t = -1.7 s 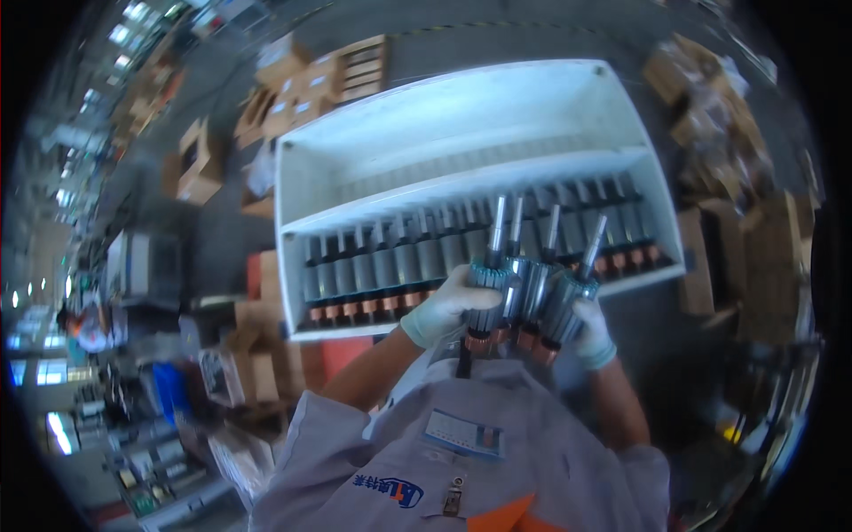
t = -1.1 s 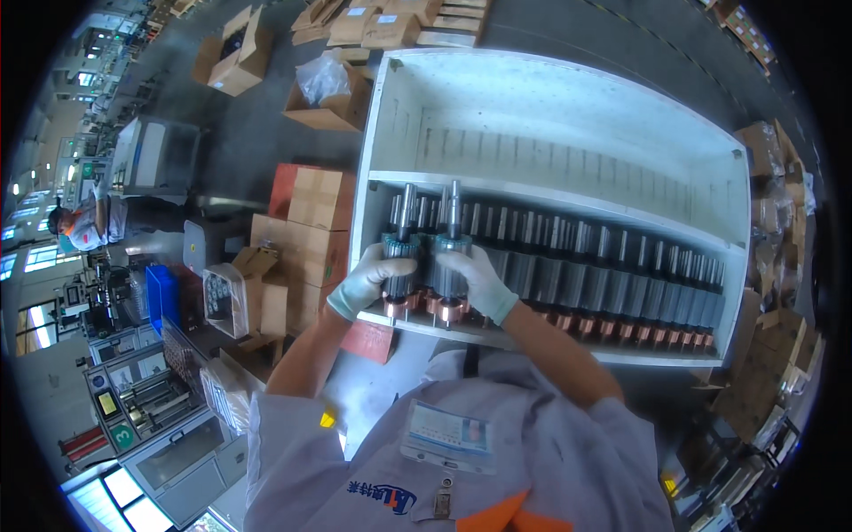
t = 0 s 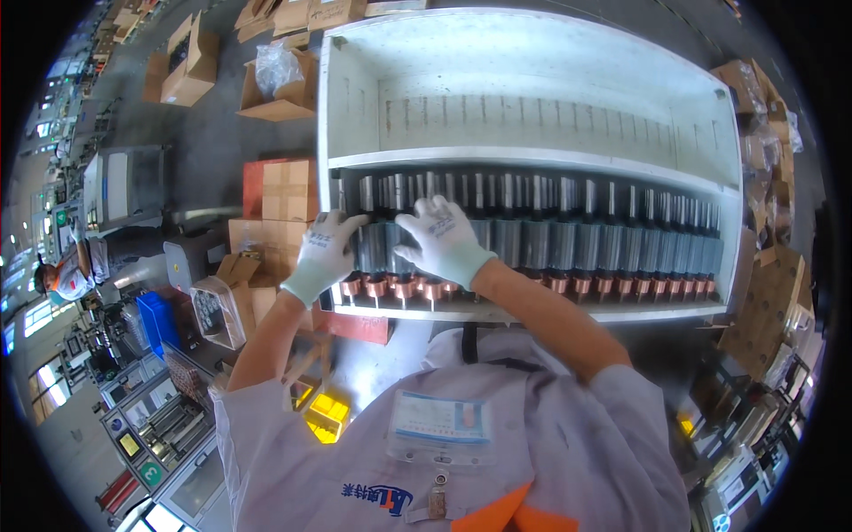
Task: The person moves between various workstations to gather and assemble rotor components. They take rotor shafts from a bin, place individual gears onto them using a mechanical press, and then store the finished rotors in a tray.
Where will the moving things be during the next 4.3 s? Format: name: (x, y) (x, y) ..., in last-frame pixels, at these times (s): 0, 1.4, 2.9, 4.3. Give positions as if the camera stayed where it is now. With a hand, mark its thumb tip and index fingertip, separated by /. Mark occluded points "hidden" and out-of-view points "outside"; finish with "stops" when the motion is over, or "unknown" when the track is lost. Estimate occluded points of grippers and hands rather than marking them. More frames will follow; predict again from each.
assembled rotor with shaft: hidden hidden (683, 526) (666, 529)
left hand: (343, 246)/(363, 220) (705, 472)/(704, 475) (670, 523)/(669, 523) (699, 511)/(697, 515)
right hand: (400, 251)/(406, 226) (696, 471)/(693, 468) (682, 514)/(673, 522) (678, 509)/(674, 514)

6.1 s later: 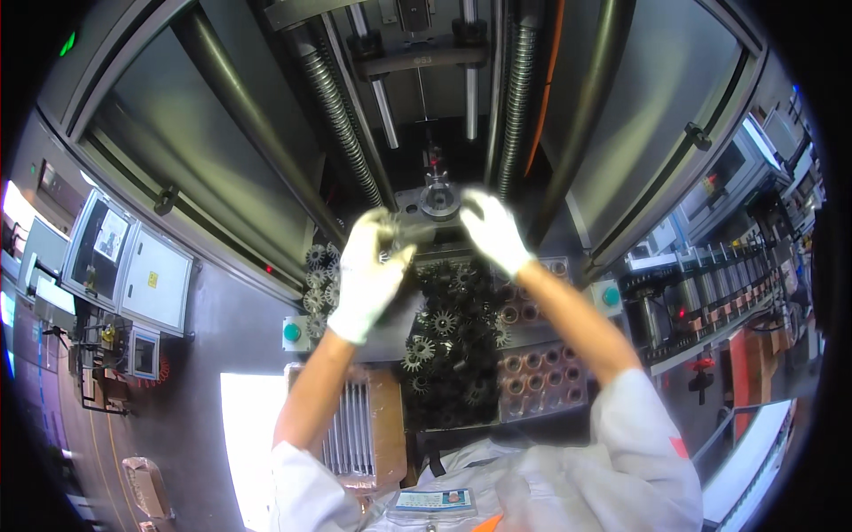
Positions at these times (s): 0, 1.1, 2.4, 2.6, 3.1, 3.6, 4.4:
grey slotted rotor core: (394, 237) (444, 191) stops
copper commutator ring: hidden (530, 314) (447, 166) (442, 174) stops
steel rotor shaft: hidden hidden hidden (344, 391) (339, 430) (411, 157) (437, 110)
left hand: (405, 251)/(387, 239) (424, 237)/(411, 216) (355, 393)/(351, 380) (351, 394)/(347, 380) (357, 446)/(352, 437) (430, 191)/(431, 190) (442, 129)/(407, 105)
right hand: (466, 214)/(467, 196) (537, 321)/(533, 313) (459, 171)/(447, 161) (465, 191)/(442, 171) (482, 234)/(475, 209) (553, 309)/(547, 288) (647, 294)/(646, 274)

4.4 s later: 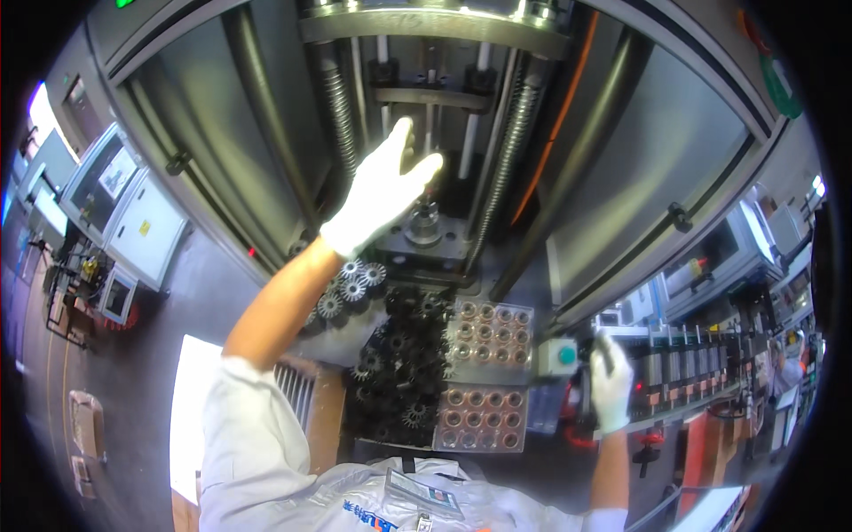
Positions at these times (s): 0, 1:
left hand: (429, 162)/(405, 133) outside
right hand: (598, 354)/(602, 335) (451, 396)/(444, 378)

